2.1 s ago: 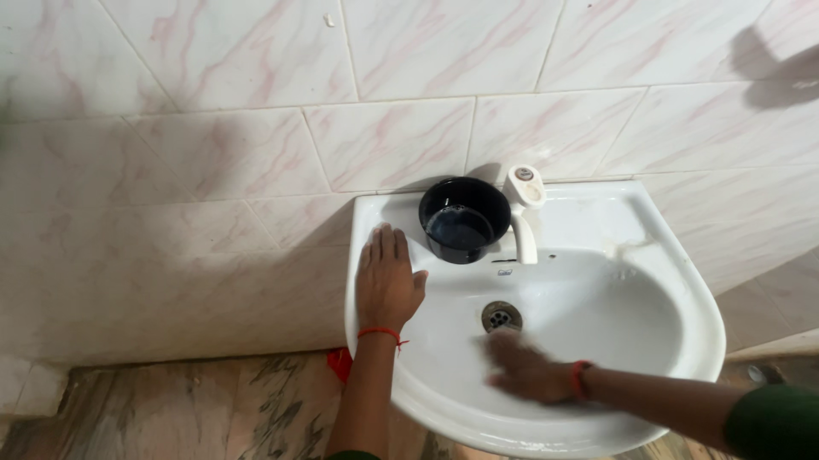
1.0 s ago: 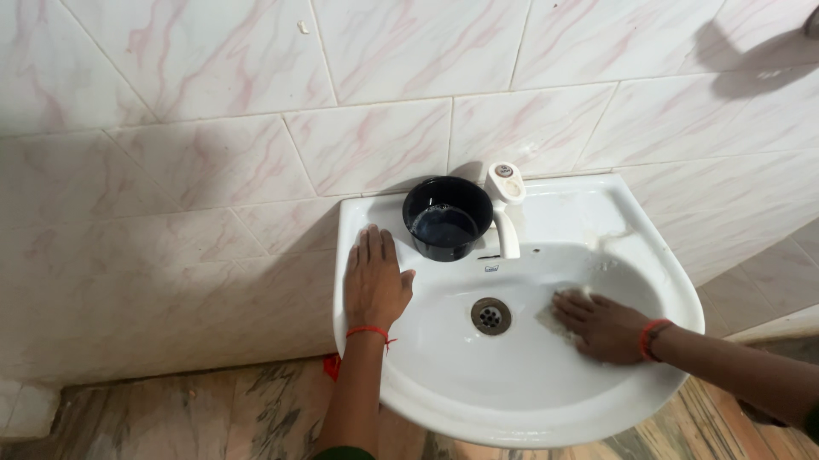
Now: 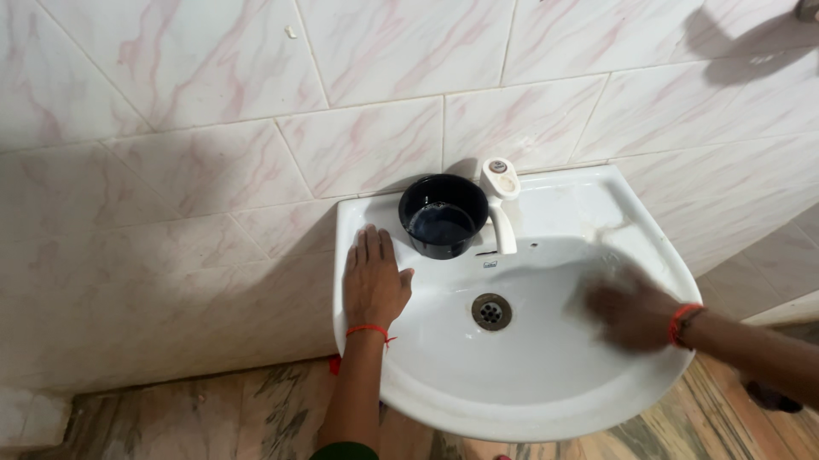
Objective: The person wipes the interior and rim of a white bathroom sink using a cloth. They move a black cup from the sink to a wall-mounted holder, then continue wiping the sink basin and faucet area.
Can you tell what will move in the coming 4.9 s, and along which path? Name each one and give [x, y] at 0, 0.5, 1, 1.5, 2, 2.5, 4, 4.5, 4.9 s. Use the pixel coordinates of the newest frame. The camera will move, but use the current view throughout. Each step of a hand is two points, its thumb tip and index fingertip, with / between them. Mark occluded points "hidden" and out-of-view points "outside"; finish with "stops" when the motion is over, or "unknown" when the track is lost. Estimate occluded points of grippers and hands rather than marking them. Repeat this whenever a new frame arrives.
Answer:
white cleaning cloth: [598, 294] [462, 372] [449, 307] [558, 292] [504, 341] [538, 349] [440, 387] [466, 381] [550, 340]
right hand: [596, 344]/[579, 310] [475, 398]/[452, 369] [449, 344]/[436, 304] [563, 322]/[558, 295] [508, 361]/[487, 338] [525, 330]/[534, 316] [470, 396]/[444, 374] [481, 392]/[463, 367] [547, 364]/[532, 322]

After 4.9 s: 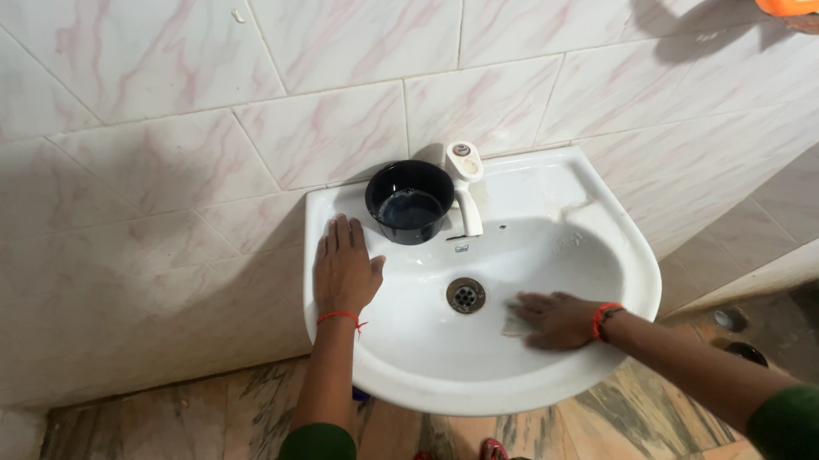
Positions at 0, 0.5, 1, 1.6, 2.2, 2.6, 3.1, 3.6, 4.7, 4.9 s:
white cleaning cloth: [522, 318] [472, 370] [566, 192] [491, 213] [557, 198] [537, 207] [510, 199] [557, 200] [526, 187] [541, 188]
right hand: [520, 341]/[505, 303] [482, 369]/[468, 356] [545, 208]/[562, 173] [477, 241]/[485, 187] [542, 243]/[569, 175] [545, 233]/[545, 189] [507, 218]/[512, 181] [543, 231]/[569, 184] [525, 209]/[541, 177] [532, 206]/[551, 178]

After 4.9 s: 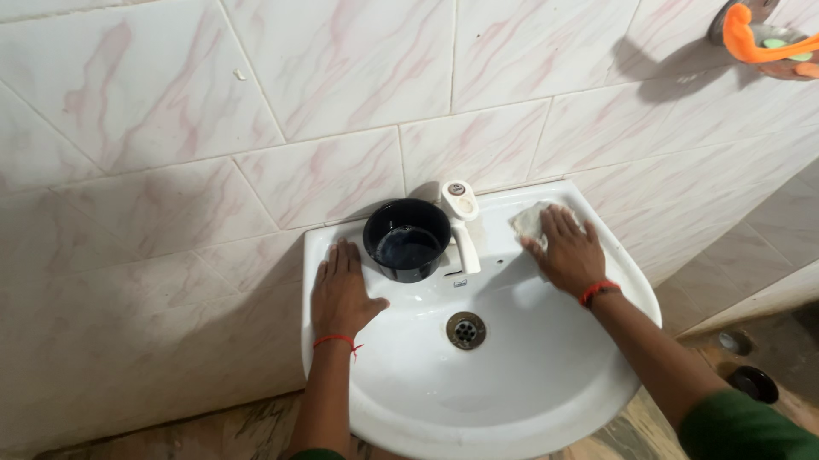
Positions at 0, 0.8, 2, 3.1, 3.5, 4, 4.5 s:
white cleaning cloth: [534, 221] [516, 223] [489, 240] [507, 210] [548, 217] [503, 218] [540, 216]
right hand: [525, 239]/[543, 210] [500, 246]/[519, 214] [500, 240]/[495, 225] [484, 240]/[484, 210] [561, 228]/[549, 213] [476, 264]/[478, 221] [508, 255]/[540, 209]

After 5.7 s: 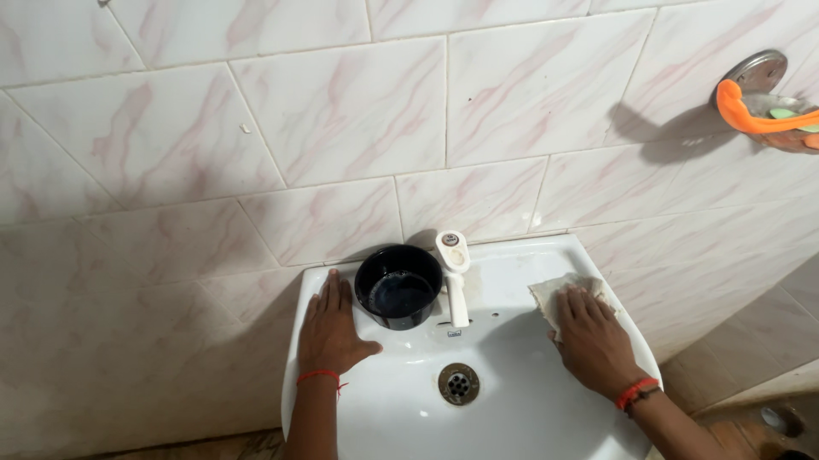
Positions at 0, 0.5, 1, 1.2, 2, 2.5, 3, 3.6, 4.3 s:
white cleaning cloth: [563, 298] [556, 291] [583, 303] [574, 273] [618, 314] [579, 285] [604, 330] [600, 337] outside
left hand: [378, 350]/[342, 280] [377, 349]/[342, 279] [377, 350]/[343, 280] [378, 349]/[343, 280] [378, 348]/[341, 284] [352, 363]/[334, 312] [375, 389]/[325, 339] [388, 392]/[334, 345] [446, 420]/[390, 368]
right hand: [547, 330]/[560, 286] [580, 319]/[562, 285] [580, 326]/[583, 291] [578, 285]/[569, 254] [569, 335]/[571, 291] [554, 315]/[558, 277] [596, 378]/[592, 327] [589, 377]/[582, 333] [503, 452]/[495, 393]

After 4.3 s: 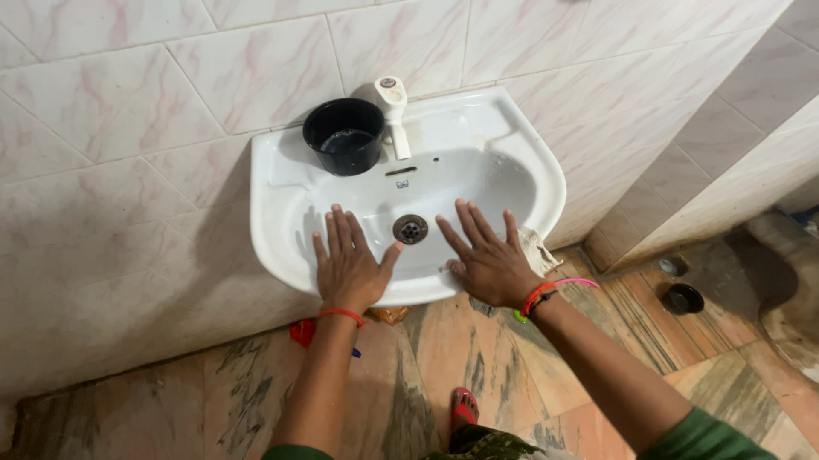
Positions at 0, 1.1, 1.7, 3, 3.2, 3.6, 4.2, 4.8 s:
white cleaning cloth: [527, 256] [497, 281] [523, 249] [421, 305] [510, 264] [459, 292] [413, 302] [463, 272]
left hand: [401, 243]/[346, 211] [352, 259]/[301, 235] [352, 262]/[299, 234] [347, 260]/[306, 242] [346, 259]/[306, 241] [342, 260]/[304, 243] [390, 256]/[326, 239] [362, 240]/[297, 223]
right hand: [451, 262]/[442, 217] [417, 283]/[422, 237] [492, 257]/[491, 245] [421, 336]/[422, 284] [509, 274]/[514, 237] [465, 306]/[468, 270] [403, 310]/[417, 272] [467, 260]/[468, 222]

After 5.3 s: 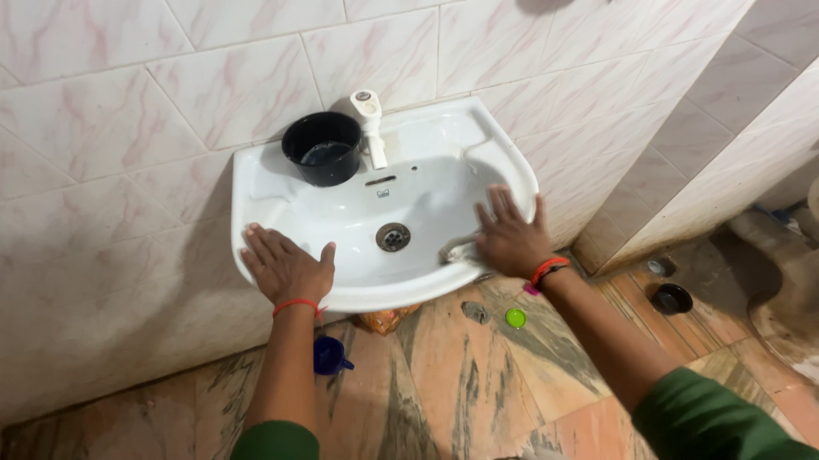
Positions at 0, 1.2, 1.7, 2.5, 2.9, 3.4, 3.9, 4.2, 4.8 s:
white cleaning cloth: [466, 252] [350, 294] [484, 255] [493, 159] [482, 147] [468, 134] [470, 148] [467, 133] [443, 154]
left hand: [330, 245]/[265, 229] [346, 245]/[290, 223] [348, 255]/[297, 227] [327, 250]/[284, 206] [310, 234]/[283, 192] [321, 214]/[278, 168] [315, 194]/[273, 165] [309, 188]/[276, 166] [307, 188]/[275, 171]
right hand: [476, 238]/[483, 207] [342, 308]/[349, 268] [478, 260]/[474, 229] [489, 202]/[499, 145] [479, 178]/[489, 134] [461, 144]/[474, 116] [455, 177]/[469, 135] [457, 158]/[469, 128] [420, 204]/[409, 142]

